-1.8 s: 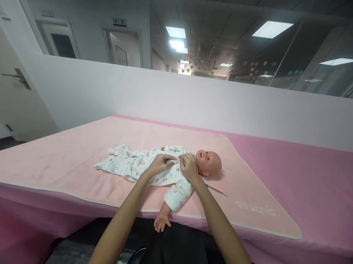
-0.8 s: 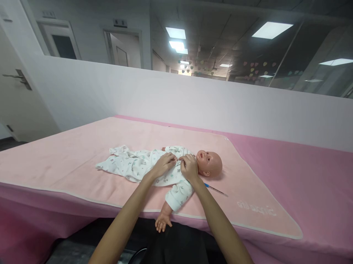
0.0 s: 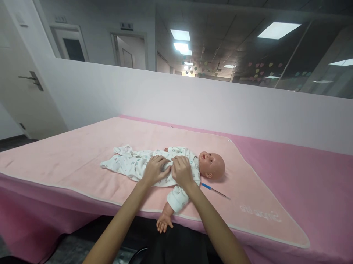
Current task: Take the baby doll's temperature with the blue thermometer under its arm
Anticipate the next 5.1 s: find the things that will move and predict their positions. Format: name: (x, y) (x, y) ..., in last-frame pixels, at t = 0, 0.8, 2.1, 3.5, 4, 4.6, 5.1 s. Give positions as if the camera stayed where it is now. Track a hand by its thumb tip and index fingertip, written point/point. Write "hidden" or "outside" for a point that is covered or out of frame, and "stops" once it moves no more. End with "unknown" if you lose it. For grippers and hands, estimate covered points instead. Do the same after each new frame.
left hand: (169, 167)/(171, 163) (168, 165)/(170, 164) (165, 167)/(168, 161) (157, 159)/(155, 165) (157, 159)/(156, 162) (166, 166)/(168, 165) (166, 166)/(166, 166)

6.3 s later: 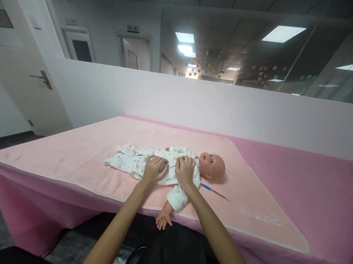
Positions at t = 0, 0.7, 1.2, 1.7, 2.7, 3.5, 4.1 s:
thermometer with blue end: (215, 192) (214, 195) (220, 190) (209, 144) hidden (216, 195) hidden
left hand: (167, 165)/(168, 164) (168, 164)/(171, 163) (192, 163)/(193, 162) (191, 164)/(192, 163) (192, 163)/(192, 163) (192, 164)/(193, 164) (189, 160)/(191, 161)
right hand: (179, 160)/(177, 161) (224, 199)/(222, 200) (215, 179)/(217, 189) (221, 126)/(218, 146) (224, 145)/(219, 158) (217, 195)/(213, 193) (197, 172)/(193, 164)

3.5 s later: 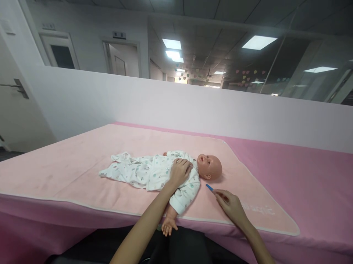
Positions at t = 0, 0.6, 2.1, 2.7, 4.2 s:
left hand: (191, 166)/(192, 167) (188, 163)/(190, 163) (174, 157)/(178, 157) (177, 169)/(180, 167) (176, 166)/(178, 166)
right hand: (217, 194)/(213, 193) (197, 174)/(193, 167) (193, 164)/(189, 162) (183, 168)/(177, 166) (180, 167)/(176, 166)

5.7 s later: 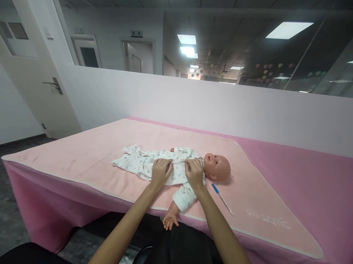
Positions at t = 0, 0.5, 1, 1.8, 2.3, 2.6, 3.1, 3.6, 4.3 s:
thermometer with blue end: (222, 199) (222, 199) (222, 199) (220, 177) hidden hidden hidden hidden hidden
left hand: (172, 164)/(173, 162) (167, 162)/(169, 162) (163, 161)/(166, 158) (196, 155)/(195, 156) (188, 145)/(186, 147) (181, 152)/(182, 148) stops
right hand: (188, 162)/(184, 163) (188, 162)/(185, 163) (205, 176)/(202, 174) (230, 185)/(226, 184) (196, 153)/(194, 153) (194, 152)/(192, 153) (209, 159)/(205, 160) (223, 155)/(219, 156) (226, 156)/(217, 158)

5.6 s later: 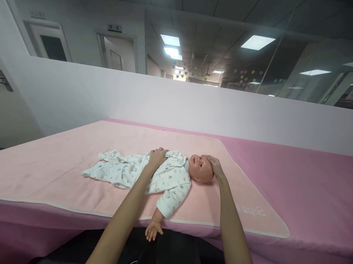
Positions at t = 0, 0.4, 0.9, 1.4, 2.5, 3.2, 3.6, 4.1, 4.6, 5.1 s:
thermometer with blue end: hidden hidden hidden hidden (188, 158) (212, 197) stops
left hand: (165, 157)/(169, 152) (164, 157)/(168, 152) (165, 157)/(169, 151) (178, 156)/(181, 150) (175, 151)/(176, 155) (180, 158)/(181, 160) (179, 159)/(182, 157) (181, 161)/(182, 159) (179, 164)/(183, 161) (179, 164)/(184, 160)
right hand: (207, 156)/(202, 156) (207, 156)/(207, 149) (207, 156)/(202, 157) (207, 156)/(203, 157) (198, 158)/(194, 158) (219, 192)/(217, 189) (180, 165)/(178, 157) (181, 164)/(179, 161) (182, 164)/(180, 161) (183, 164)/(181, 163)

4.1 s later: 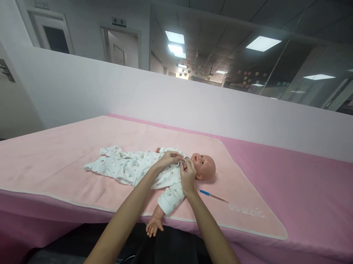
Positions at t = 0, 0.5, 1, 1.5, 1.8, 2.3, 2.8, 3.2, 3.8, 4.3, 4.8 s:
left hand: (183, 159)/(184, 158) (181, 162)/(184, 160) (181, 162)/(186, 159) (177, 152)/(181, 152) (171, 156)/(173, 159) (170, 165)/(172, 163) (171, 163)/(171, 164) (167, 165)/(171, 156) (167, 164)/(170, 160) (167, 166)/(167, 164) (157, 169)/(159, 166)
right hand: (183, 162)/(180, 159) (184, 163)/(182, 160) (185, 162)/(183, 161) (182, 163)/(179, 159) (183, 163)/(177, 159) (176, 162)/(172, 162) (176, 160)/(174, 162) (176, 160)/(173, 161) (176, 161)/(172, 161) (176, 161)/(173, 162) (162, 167)/(159, 165)

